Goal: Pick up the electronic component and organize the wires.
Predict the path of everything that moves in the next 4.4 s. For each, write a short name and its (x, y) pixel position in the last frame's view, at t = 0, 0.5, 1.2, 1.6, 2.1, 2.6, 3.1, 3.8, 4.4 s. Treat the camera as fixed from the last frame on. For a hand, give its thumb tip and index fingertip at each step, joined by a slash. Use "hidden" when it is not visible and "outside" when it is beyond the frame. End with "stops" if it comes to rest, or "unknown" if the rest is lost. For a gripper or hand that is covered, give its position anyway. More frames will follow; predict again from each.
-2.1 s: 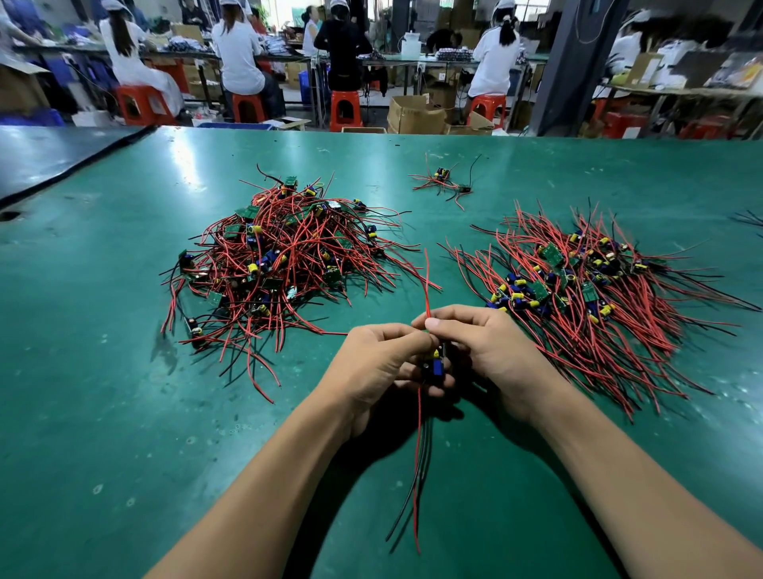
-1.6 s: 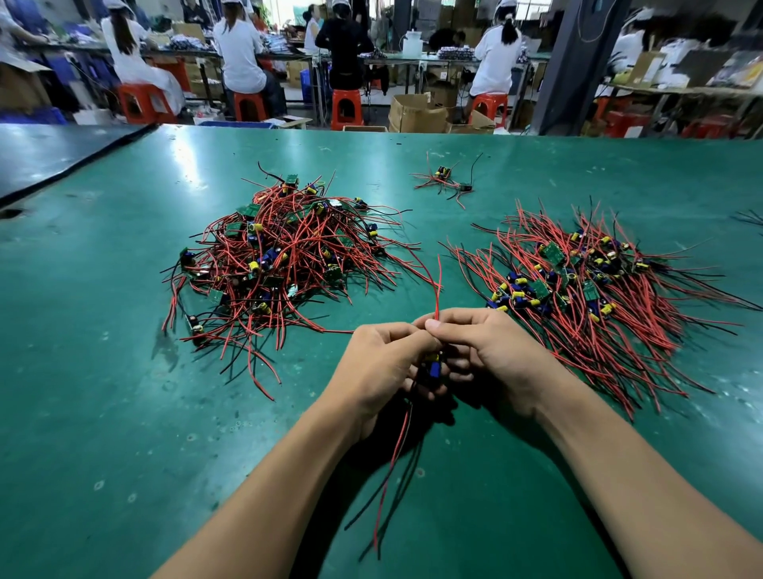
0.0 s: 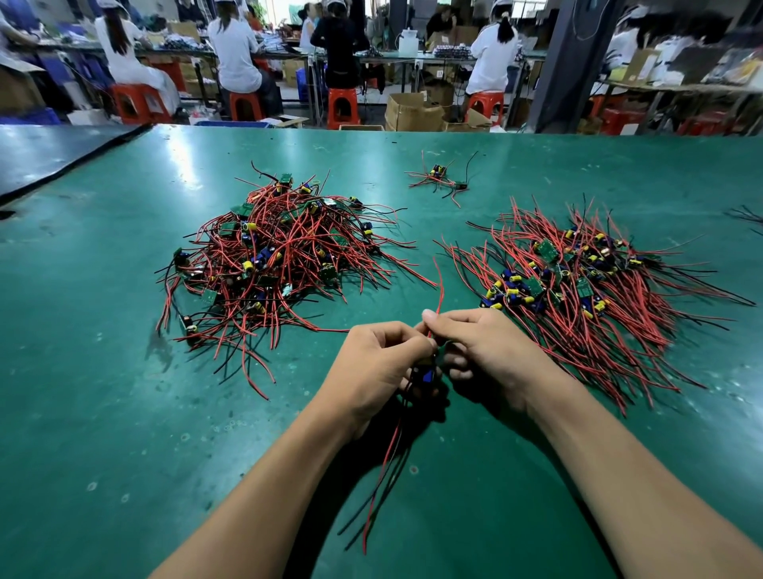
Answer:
small circuit board with red and black wires: (424, 375) (420, 371) (423, 379) (416, 382) (415, 382) (418, 386) (418, 392) (425, 343) (506, 296)
left hand: (430, 348)/(431, 358) (429, 342)/(429, 352) (440, 355)/(436, 366) (440, 361)/(435, 369) (434, 358)/(433, 369) (436, 364)/(434, 373) (438, 369)/(437, 379) (383, 290)/(424, 324) (373, 285)/(421, 307)
right hand: (418, 313)/(415, 337) (417, 322)/(435, 340) (472, 269)/(470, 288) (468, 278)/(476, 275) (468, 279)/(480, 303) (480, 272)/(484, 298) (472, 282)/(487, 302) (462, 268)/(447, 298) (487, 300)/(495, 283)

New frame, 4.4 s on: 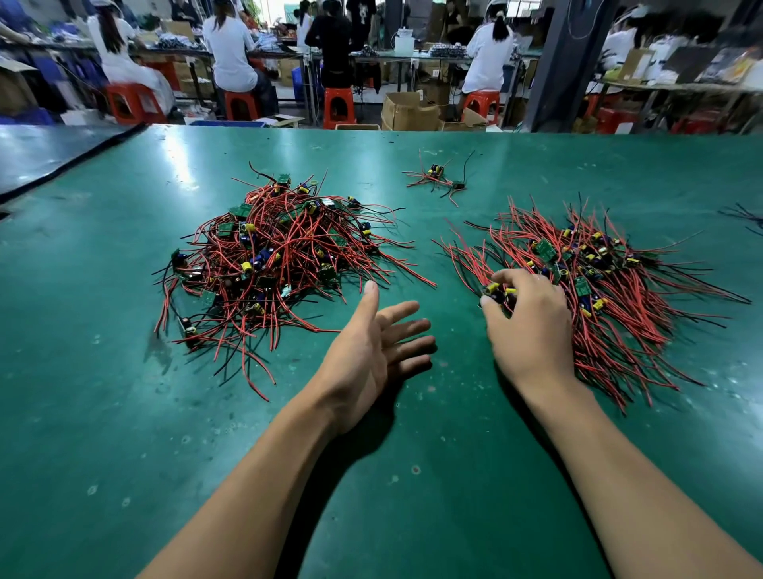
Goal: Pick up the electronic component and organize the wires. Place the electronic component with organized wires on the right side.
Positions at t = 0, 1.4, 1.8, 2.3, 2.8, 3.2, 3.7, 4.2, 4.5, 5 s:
small circuit board with red and black wires: hidden hidden hidden (353, 333) (385, 329) (416, 325) (408, 321) (418, 326) (413, 351) (412, 361)
small circuit board with red and black wires: hidden (360, 220) (360, 262) (391, 314) stops
left hand: (374, 284)/(421, 306) (360, 283)/(387, 304) (358, 291)/(384, 312) (369, 324)/(352, 312) (365, 297)/(359, 294) (409, 321)/(413, 314) (404, 319)/(416, 315) (414, 323)/(427, 323) (426, 331)/(422, 334) (421, 338)/(433, 344)
right hand: (487, 299)/(495, 282) (382, 257)/(391, 251) (377, 321)/(381, 327) (378, 331)/(405, 370) (417, 307)/(422, 329) (427, 293)/(399, 306) (409, 320)/(402, 309) (421, 308)/(431, 312) (417, 313)/(428, 324) (411, 318)/(407, 325)

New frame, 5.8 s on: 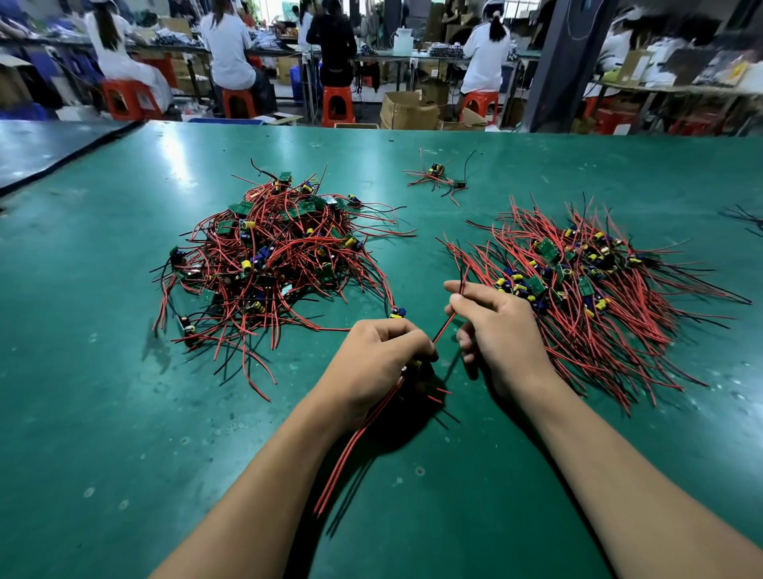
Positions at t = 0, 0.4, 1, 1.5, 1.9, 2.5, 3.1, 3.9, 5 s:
small circuit board with red and black wires: (411, 368) (407, 369) (405, 370) (409, 355) (408, 361) (412, 372) (409, 369) (413, 339) (495, 264)
left hand: (429, 350)/(437, 361) (427, 351)/(433, 362) (430, 354)/(433, 364) (423, 331)/(430, 341) (425, 343)/(430, 352) (435, 355)/(440, 367) (428, 350)/(433, 363) (391, 288)/(421, 322) (439, 343)/(439, 314)
right hand: (454, 297)/(444, 287) (473, 274)/(466, 293) (483, 271)/(487, 289) (433, 298)/(417, 307) (424, 304)/(415, 311) (474, 274)/(477, 285) (469, 281)/(466, 283) (476, 261)/(459, 293) (488, 268)/(493, 257)

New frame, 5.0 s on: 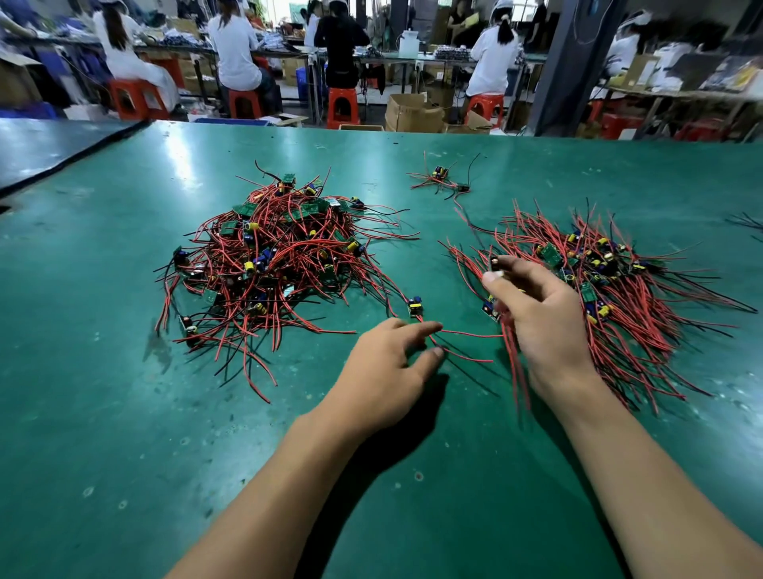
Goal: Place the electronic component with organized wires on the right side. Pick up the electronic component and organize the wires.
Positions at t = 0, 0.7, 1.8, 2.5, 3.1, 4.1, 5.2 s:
small circuit board with red and black wires: (415, 307) (415, 297) (407, 343) (433, 346) (421, 360) (418, 359) (419, 352)
left hand: (441, 348)/(441, 319) (426, 329)/(440, 318) (418, 313)/(430, 322) (430, 337)/(445, 344) (431, 340)/(444, 349) (433, 342)/(442, 351) (422, 339)/(425, 347)
right hand: (490, 273)/(496, 262) (440, 308)/(432, 312) (416, 328)/(416, 311) (426, 315)/(427, 313) (428, 322)/(412, 317) (480, 276)/(487, 286) (420, 309)/(424, 331)

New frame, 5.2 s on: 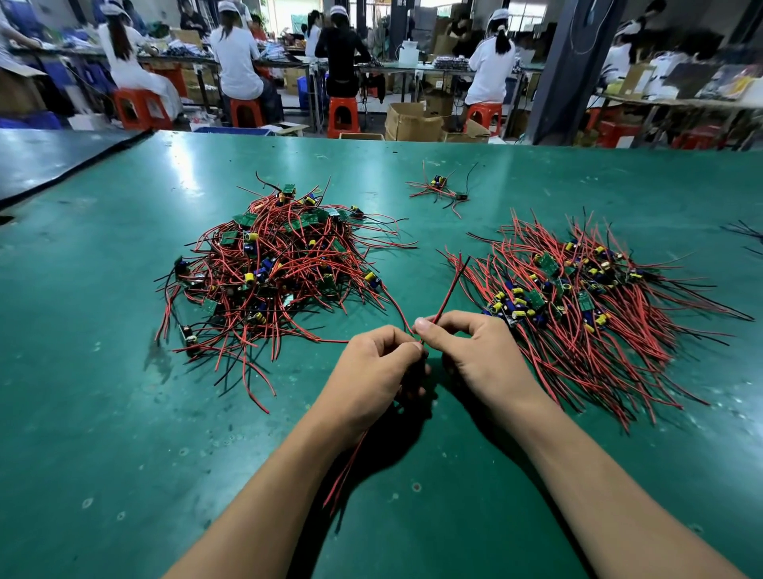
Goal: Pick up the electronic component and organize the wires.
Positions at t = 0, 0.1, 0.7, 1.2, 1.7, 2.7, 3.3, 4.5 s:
small circuit board with red and black wires: (414, 368) (415, 372) (416, 376) (418, 382) (411, 379) (398, 308) (435, 353) (429, 392)
left hand: (420, 350)/(423, 358) (421, 352)/(425, 361) (429, 355)/(433, 365) (432, 360)/(434, 369) (422, 350)/(426, 361) (400, 313)/(395, 297) (432, 340)/(440, 345) (442, 381)/(444, 387)
right hand: (418, 320)/(422, 342) (428, 312)/(434, 336) (466, 288)/(453, 305) (492, 281)/(477, 296) (504, 270)/(466, 293) (414, 306)/(411, 340) (419, 324)/(431, 343) (474, 295)/(474, 310)

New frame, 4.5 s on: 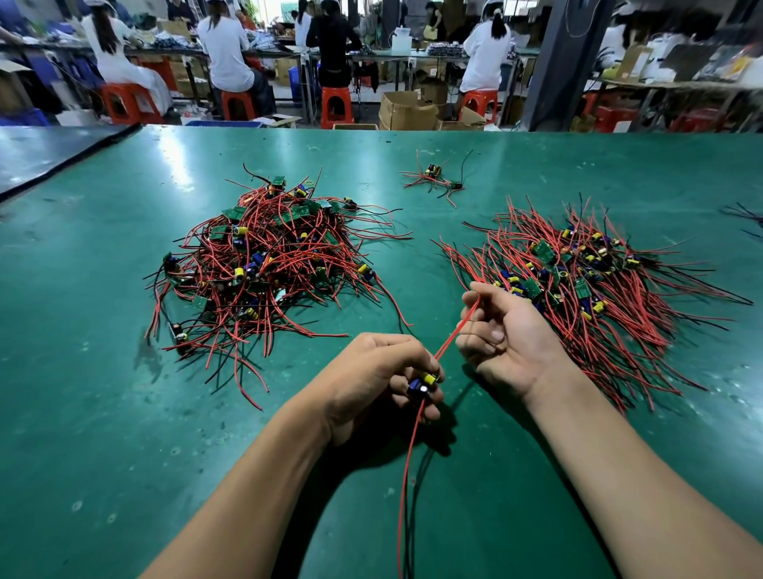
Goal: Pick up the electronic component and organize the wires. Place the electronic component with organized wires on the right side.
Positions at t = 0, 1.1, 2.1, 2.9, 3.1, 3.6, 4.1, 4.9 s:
small circuit board with red and black wires: (423, 383) (494, 294) hidden hidden hidden hidden hidden hidden
small circuit board with red and black wires: (366, 272) (366, 272) (377, 279) (426, 301) (452, 290) (423, 327) (448, 345) (428, 363)
left hand: (436, 372)/(437, 377) (398, 317)/(409, 317) (409, 334)/(414, 333) (432, 344)/(433, 326) (451, 353)/(435, 297) (420, 305)/(432, 325) (440, 329)/(457, 352) (432, 348)/(449, 359)
right hand: (468, 284)/(468, 300) (472, 294)/(496, 272) (441, 329)/(440, 308) (463, 280)/(448, 283) (482, 266)/(466, 273) (434, 298)/(429, 313) (428, 299)/(435, 321) (420, 323)/(412, 327)

